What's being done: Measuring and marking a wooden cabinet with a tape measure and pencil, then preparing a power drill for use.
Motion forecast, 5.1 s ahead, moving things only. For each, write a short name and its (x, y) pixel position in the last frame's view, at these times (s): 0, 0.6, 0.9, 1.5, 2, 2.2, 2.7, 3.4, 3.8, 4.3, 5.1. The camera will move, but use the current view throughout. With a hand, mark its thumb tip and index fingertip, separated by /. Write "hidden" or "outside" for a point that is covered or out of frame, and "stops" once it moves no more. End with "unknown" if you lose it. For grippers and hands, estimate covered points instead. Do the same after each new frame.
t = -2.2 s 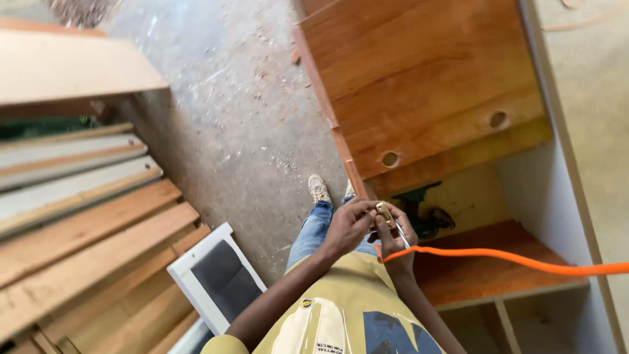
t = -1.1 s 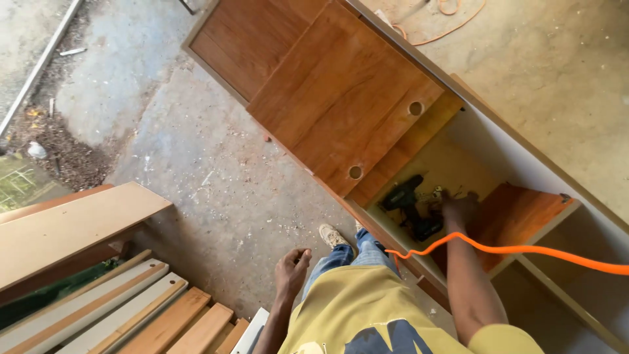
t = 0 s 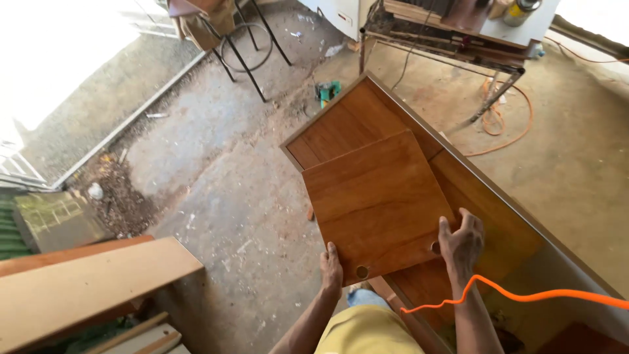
wooden door panel with two round holes: (378, 206) (365, 163) (367, 159) (335, 137) (346, 133) (366, 144) (362, 130) (363, 79) hidden hidden hidden
left hand: (329, 244)/(337, 254) (309, 147)/(302, 156) (322, 137)/(320, 125) (281, 148)/(286, 136) (282, 147)/(287, 144) (280, 134)/(286, 136) (272, 77)/(272, 82) (277, 28)/(278, 32) outside outside outside
right hand: (444, 219)/(460, 211) (382, 212)/(410, 211) (378, 201)/(408, 209) (365, 190)/(394, 196) (367, 165)/(389, 190) (374, 162)/(397, 189) (362, 141)/(377, 161) (354, 72)/(356, 86) outside outside outside

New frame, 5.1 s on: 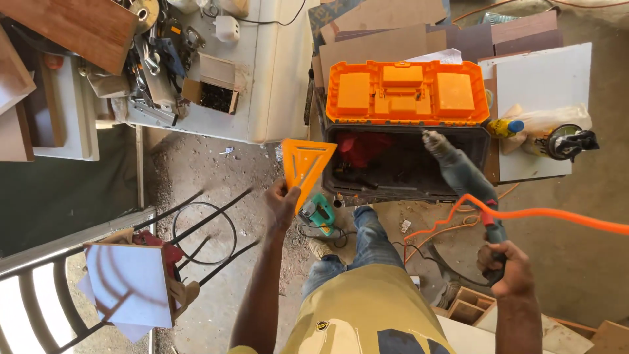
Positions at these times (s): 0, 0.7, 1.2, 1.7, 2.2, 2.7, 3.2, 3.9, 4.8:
orange triangular speed square: (305, 165) (419, 159) (419, 159) (419, 159) (419, 159) (419, 159) (369, 149) (397, 157) hidden
dark green corded Bosch drill: (468, 180) (355, 193) (280, 255) (261, 247) (238, 235) (211, 263) (217, 293) (210, 283) (205, 298)
red cloth: (362, 148) (362, 148) (348, 140) (445, 149) (407, 146) (407, 146) (429, 151) (425, 145) (425, 145)
thin drill bit: (423, 131) (287, 150) (248, 191) (206, 235) (162, 282) (140, 321) hidden hidden outside
left hand: (299, 189)/(297, 193) (336, 167)/(336, 163) (247, 250)/(257, 244) (231, 251)/(239, 243) (208, 235)/(216, 229) (181, 267)/(182, 267) (196, 295)/(192, 297) (199, 292)/(185, 286) (157, 330)/(156, 296)
right hand: (494, 245)/(488, 242) (381, 248)/(388, 252) (353, 155)/(359, 152) (438, 157)/(457, 148) (314, 244)/(301, 238) (370, 172)/(378, 167) (382, 138)/(386, 143) (409, 171)/(408, 174) (356, 195)/(353, 196)

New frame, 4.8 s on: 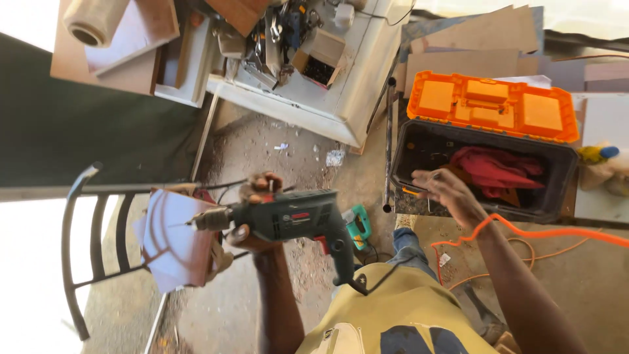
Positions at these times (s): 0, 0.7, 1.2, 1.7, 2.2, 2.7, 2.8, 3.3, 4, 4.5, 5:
dark green corded Bosch drill: (293, 216) (312, 266) (249, 303) (267, 315) (269, 321) (271, 321) (271, 320) (273, 321) (278, 328) (281, 329) (275, 328)
metal chuck key: hidden hidden (319, 288) (297, 277) (289, 276) (297, 277) (300, 272) (292, 284) (314, 279) (311, 287) (299, 284)
thin drill bit: (179, 225) (226, 222) (253, 221) (274, 238) (283, 248) (279, 243) (279, 244) (279, 245) (294, 254) (300, 259) (283, 252)
left hand: (246, 232)/(253, 202) (248, 227)/(292, 225) (241, 261)/(271, 268) (259, 280)/(289, 284) (264, 290)/(293, 283) (263, 288)/(293, 285) (262, 289)/(294, 285) (265, 289)/(301, 279) (274, 298)/(311, 277) (280, 297)/(307, 297) (269, 295)/(296, 282)
right hand: (430, 182)/(425, 184) (334, 282)/(332, 273) (319, 288)/(323, 281) (292, 281)/(307, 279) (292, 267)/(300, 278) (299, 279)/(309, 290) (299, 282)/(306, 288) (291, 301)/(287, 284) (316, 296)/(323, 252) (305, 283)/(314, 269) (301, 266)/(307, 290)

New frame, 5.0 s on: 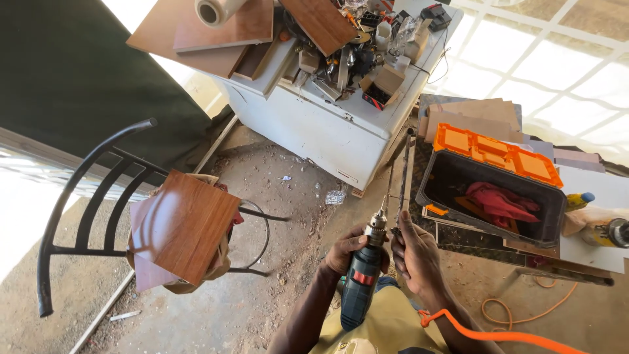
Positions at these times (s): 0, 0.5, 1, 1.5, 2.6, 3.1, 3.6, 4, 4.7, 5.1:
dark green corded Bosch drill: (363, 279) (366, 280) (375, 277) (377, 271) (380, 269) (400, 265) (406, 235) (405, 227) (407, 306) (444, 306)
metal chuck key: (395, 234) (394, 225) (402, 218) (409, 211) (409, 223) (433, 210) (464, 217) hidden hidden hidden
thin drill bit: (384, 203) (389, 208) (388, 203) (388, 197) (401, 200) (423, 215) hidden hidden hidden hidden
left hand: (366, 241)/(387, 237) (380, 249)/(391, 245) (410, 235)/(398, 258) (398, 223)/(397, 243) (408, 221)/(404, 245) (434, 232)/(422, 250) (405, 196)/(405, 210) (357, 179)/(381, 195) (380, 244)/(389, 254) (439, 245)/(442, 252)
right hand: (405, 214)/(400, 242) (397, 211)/(398, 240) (400, 206)/(399, 227) (399, 203)/(396, 230) (415, 227)/(406, 226) (433, 204)/(426, 208) (462, 194)/(465, 188) (423, 265)/(434, 250) (408, 346)/(418, 340) (430, 340)/(433, 333)

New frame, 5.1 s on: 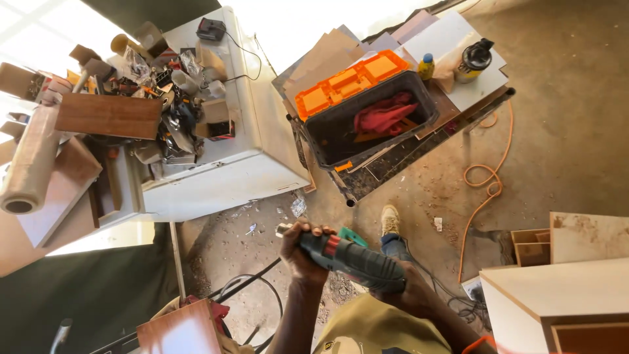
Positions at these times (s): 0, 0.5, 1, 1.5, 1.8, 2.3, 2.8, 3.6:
dark green corded Bosch drill: (354, 261) (433, 169) (488, 165) (490, 229) (475, 294) outside outside outside
Forstner hinge-boring bit: hidden hidden hidden (331, 130) (345, 182) (384, 336) outside outside
left hand: (301, 226)/(308, 229) (336, 139)/(334, 141) (339, 151)/(339, 154) (327, 126)/(326, 126) (332, 212)/(339, 209) (388, 326)/(379, 332) outside outside
right hand: (374, 291)/(375, 281) (430, 206)/(414, 203) (472, 194)/(458, 191) (467, 265)/(452, 251) (445, 345)/(443, 323) outside outside outside

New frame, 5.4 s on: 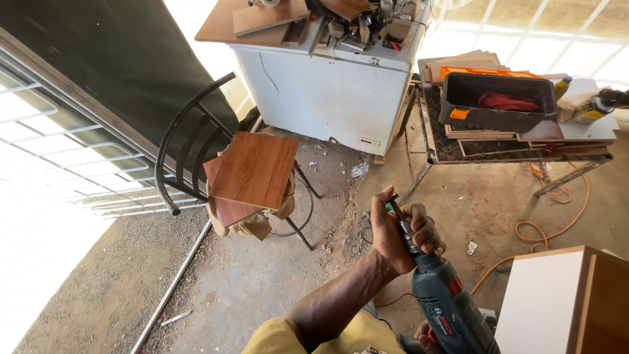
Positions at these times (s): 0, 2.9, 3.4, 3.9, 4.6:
dark green corded Bosch drill: (447, 303) (356, 321) (324, 302) (343, 300) (351, 334)
Forstner hinge-boring bit: (397, 208) (286, 287) (289, 272) (315, 266) (331, 260)
left hand: (395, 189)/(413, 230) (332, 287)/(355, 298) (336, 288)/(333, 287) (338, 282)/(335, 275) (364, 303)/(363, 299)

